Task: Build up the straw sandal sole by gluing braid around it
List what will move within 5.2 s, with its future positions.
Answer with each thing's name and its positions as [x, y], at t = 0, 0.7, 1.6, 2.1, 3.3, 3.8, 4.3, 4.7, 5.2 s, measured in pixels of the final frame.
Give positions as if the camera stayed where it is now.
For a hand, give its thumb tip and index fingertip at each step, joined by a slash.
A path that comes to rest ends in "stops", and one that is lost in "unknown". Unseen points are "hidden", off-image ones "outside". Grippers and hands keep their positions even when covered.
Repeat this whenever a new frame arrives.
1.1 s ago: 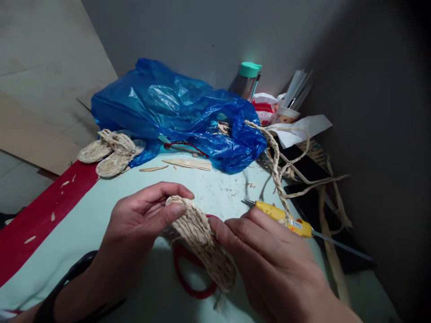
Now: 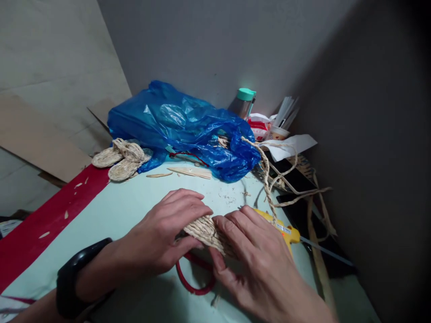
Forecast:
woven straw sandal sole: [207, 233] [206, 228] [200, 229] [209, 220] [212, 215] [211, 218] [190, 225] [195, 227] [196, 228]
braided straw rope: [268, 194] [268, 189] [266, 193] [273, 187] [256, 185] stops
left hand: [203, 240]/[217, 220] [197, 213]/[207, 192] [205, 220]/[203, 214] [194, 199]/[194, 199] [193, 193]/[181, 209] [198, 206]/[197, 211] [197, 219]/[204, 212] [197, 230]/[207, 222] [197, 229]/[206, 227]
right hand: [217, 245]/[213, 235] [219, 242]/[214, 227] [211, 244]/[207, 220] [215, 232]/[214, 210] [220, 228]/[221, 208] [222, 232]/[221, 208] [209, 237]/[204, 218] [205, 237]/[207, 216] unknown

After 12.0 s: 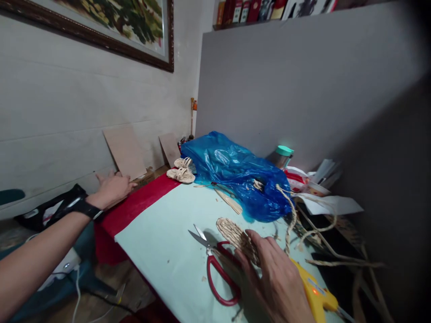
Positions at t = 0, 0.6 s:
woven straw sandal sole: [238, 239] [255, 242]
left hand: [148, 179]/[149, 170] [255, 248]/[265, 232]
right hand: [243, 250]/[247, 233] [254, 249]/[264, 232]

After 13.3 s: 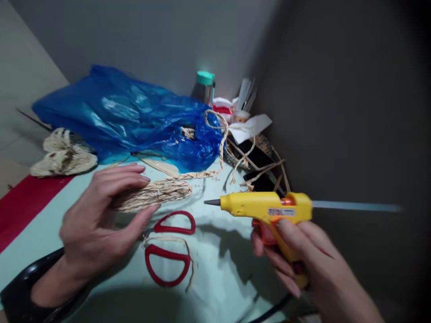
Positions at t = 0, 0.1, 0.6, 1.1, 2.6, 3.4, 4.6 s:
woven straw sandal sole: [154, 195] [147, 186] [136, 187] [158, 207] [169, 207] [174, 221] [170, 215]
yellow hot glue gun: hidden [256, 199] [219, 200] [219, 218] stops
braided straw rope: [212, 173] [212, 173] [212, 173] [206, 183] [237, 163] [229, 171] [229, 167]
left hand: [150, 199]/[145, 184] [146, 193]/[142, 177] [135, 190]/[129, 170] [149, 207]/[152, 191] [160, 208]/[172, 198] [173, 221]/[181, 208] [168, 217]/[174, 206]

